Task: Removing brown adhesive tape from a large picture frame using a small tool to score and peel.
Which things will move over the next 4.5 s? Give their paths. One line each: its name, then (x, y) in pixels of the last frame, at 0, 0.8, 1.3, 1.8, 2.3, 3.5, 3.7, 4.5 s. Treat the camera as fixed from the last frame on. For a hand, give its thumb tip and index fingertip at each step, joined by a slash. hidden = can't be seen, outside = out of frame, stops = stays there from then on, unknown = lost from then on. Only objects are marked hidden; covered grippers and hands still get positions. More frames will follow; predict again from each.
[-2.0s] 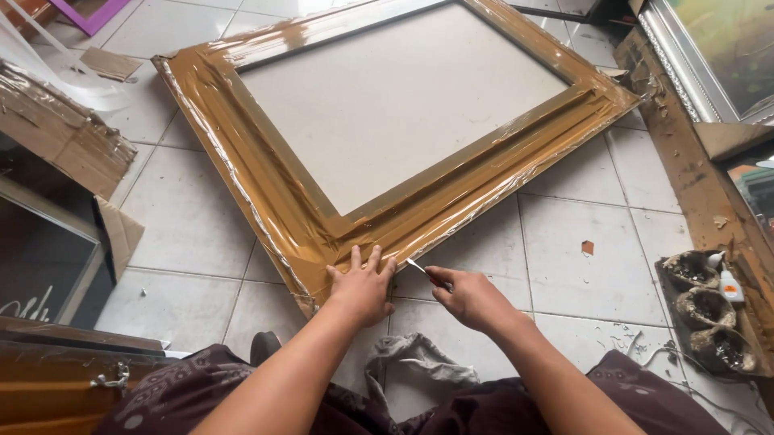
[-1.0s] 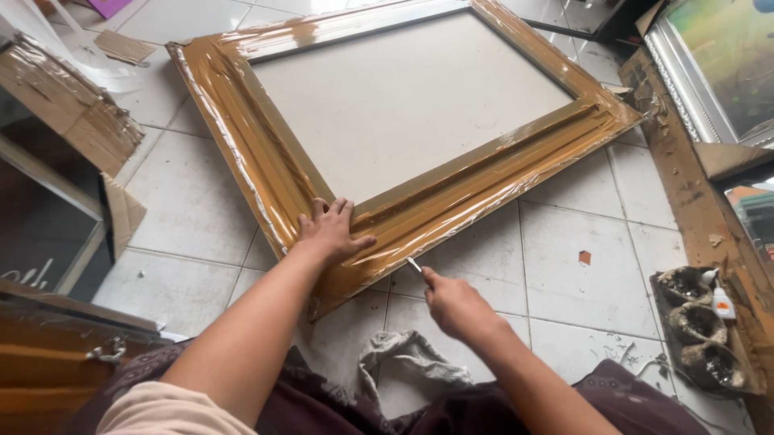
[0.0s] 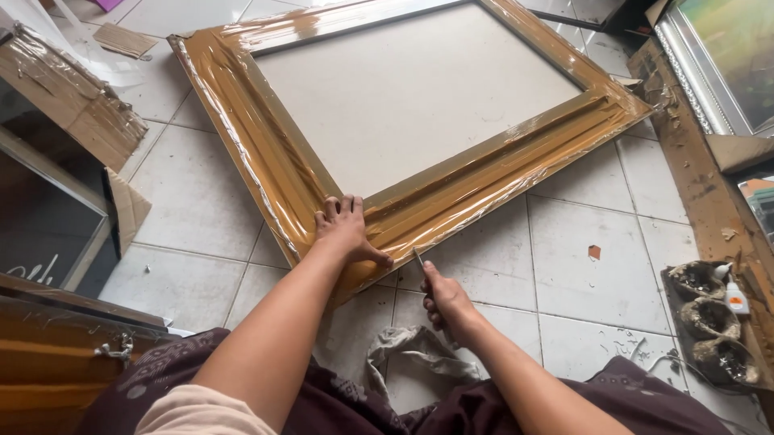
red-handled screwdriver: (427, 277) (421, 240) (423, 242) (459, 232) (624, 254) (419, 250) (434, 246) (443, 288)
left hand: (393, 265)/(357, 202) (393, 260)/(351, 200) (395, 261)/(351, 200) (394, 262)/(351, 199) (397, 228)/(359, 174) (383, 290)/(381, 214) (396, 289)/(392, 216) (389, 236)/(371, 203)
right hand: (430, 263)/(422, 292) (408, 251)/(414, 252) (412, 255)/(411, 251) (440, 248)/(442, 248) (611, 276)/(611, 268) (423, 261)/(420, 255) (434, 258)/(432, 248) (448, 305)/(443, 282)

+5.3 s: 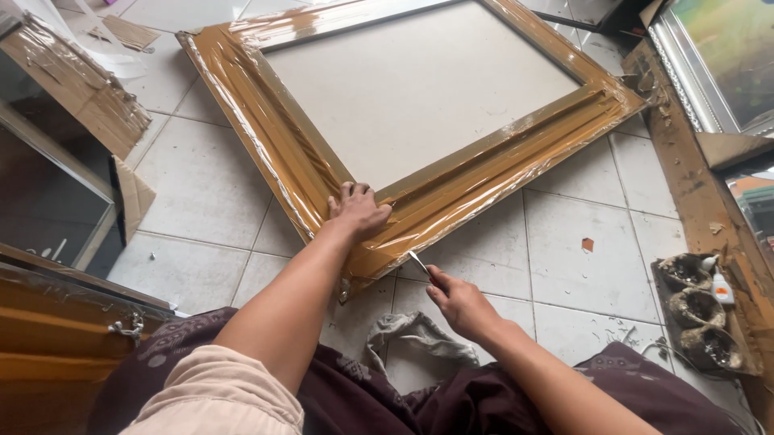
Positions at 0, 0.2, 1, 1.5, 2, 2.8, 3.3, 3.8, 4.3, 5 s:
red-handled screwdriver: (431, 275) (429, 275) (421, 278) (415, 244) (418, 244) (420, 241) (525, 197) (678, 319) (672, 327) (530, 224)
left hand: (379, 211)/(371, 197) (381, 210)/(371, 196) (380, 213)/(369, 194) (384, 248)/(367, 194) (384, 249)/(367, 194) (387, 248)/(369, 193) (390, 229)/(391, 191) (432, 208)/(404, 245) (449, 106)/(436, 181) (352, 228)/(353, 198)
right hand: (430, 289)/(429, 270) (431, 282)/(431, 269) (423, 258)/(422, 295) (406, 255)/(410, 246) (408, 253)/(411, 256) (407, 255)/(408, 250) (493, 208)/(500, 209) (646, 314)/(658, 327) (647, 312)/(643, 319) (516, 219)/(514, 217)

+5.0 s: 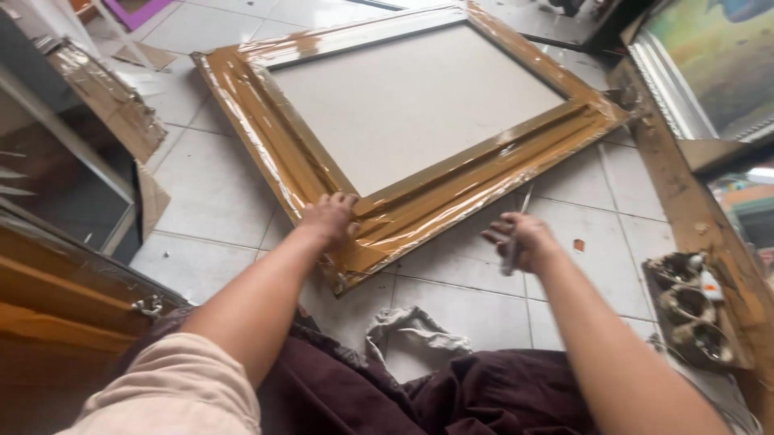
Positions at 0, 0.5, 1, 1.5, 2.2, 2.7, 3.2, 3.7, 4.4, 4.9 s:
large picture frame covered in brown tape: (415, 105) (415, 105) (409, 101) (400, 103) (401, 86) (393, 99) (415, 108) stops
red-handled screwdriver: (520, 221) (454, 234) (473, 236) (473, 231) (408, 259) (452, 266) (490, 275) (519, 270) (505, 279) (500, 281)
left hand: (354, 228)/(354, 201) (367, 188)/(359, 184) (387, 212)/(365, 206) (384, 217)/(363, 204) (387, 182)/(371, 184) (410, 192)/(391, 195) (491, 212)/(469, 202) (469, 313)/(459, 264) (475, 317)/(457, 264) (470, 327)/(455, 263)
right hand: (506, 217)/(505, 215) (437, 233)/(451, 227) (457, 231)/(473, 212) (465, 222)/(479, 215) (373, 281)/(421, 214) (426, 297)/(444, 225) (483, 307)/(489, 257) (527, 275)/(513, 266) (506, 285)/(502, 277) (500, 284)/(490, 285)

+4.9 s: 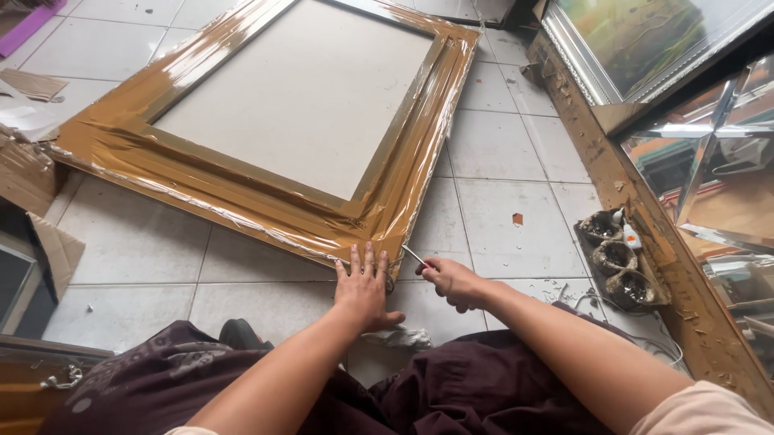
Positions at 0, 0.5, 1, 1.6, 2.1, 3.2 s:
red-handled screwdriver: (427, 266) (420, 264) (417, 255) (408, 232) (406, 236) (412, 230)
left hand: (402, 316)/(382, 254) (398, 310)/(381, 251) (389, 313)/(379, 251) (385, 316)/(377, 252) (383, 308)/(377, 252) (380, 311)/(376, 254)
right hand: (426, 269)/(419, 272) (417, 262)/(421, 288) (412, 247)/(422, 283) (397, 242)/(402, 235) (400, 242)/(405, 243) (404, 241)/(405, 240)

